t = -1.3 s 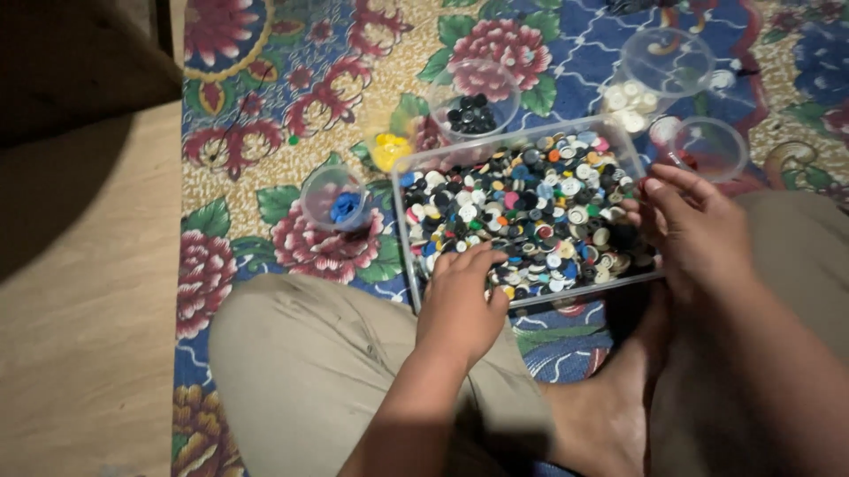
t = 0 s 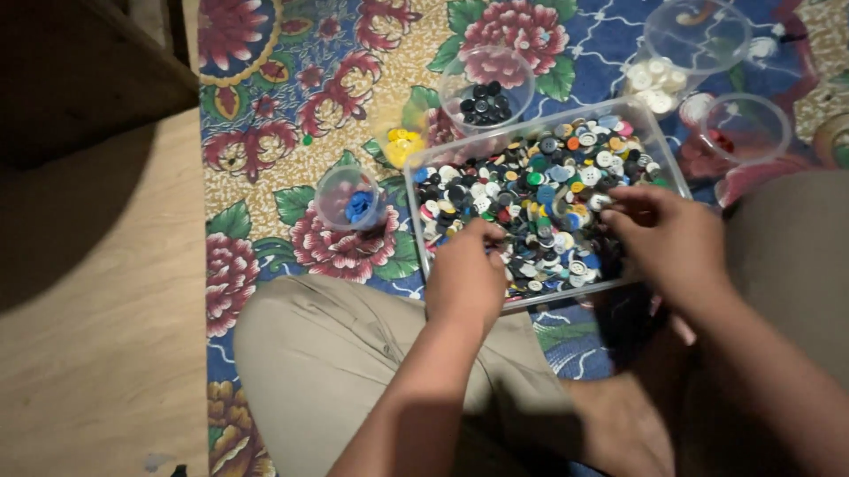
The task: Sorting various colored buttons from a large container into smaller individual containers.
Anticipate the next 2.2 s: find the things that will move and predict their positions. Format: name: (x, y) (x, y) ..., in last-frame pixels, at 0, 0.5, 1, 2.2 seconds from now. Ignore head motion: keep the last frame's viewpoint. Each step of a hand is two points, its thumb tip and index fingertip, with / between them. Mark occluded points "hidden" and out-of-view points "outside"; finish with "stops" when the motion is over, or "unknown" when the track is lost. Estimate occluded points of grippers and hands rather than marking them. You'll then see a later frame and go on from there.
white button: (600, 201) (613, 203) (599, 222) (602, 231)
left hand: (486, 259)/(498, 239) (513, 272)/(514, 247) (524, 281)/(525, 256) (513, 302)/(516, 278)
right hand: (612, 221)/(617, 201) (610, 212)/(607, 196) (595, 238)/(587, 212) (604, 239)/(599, 223)

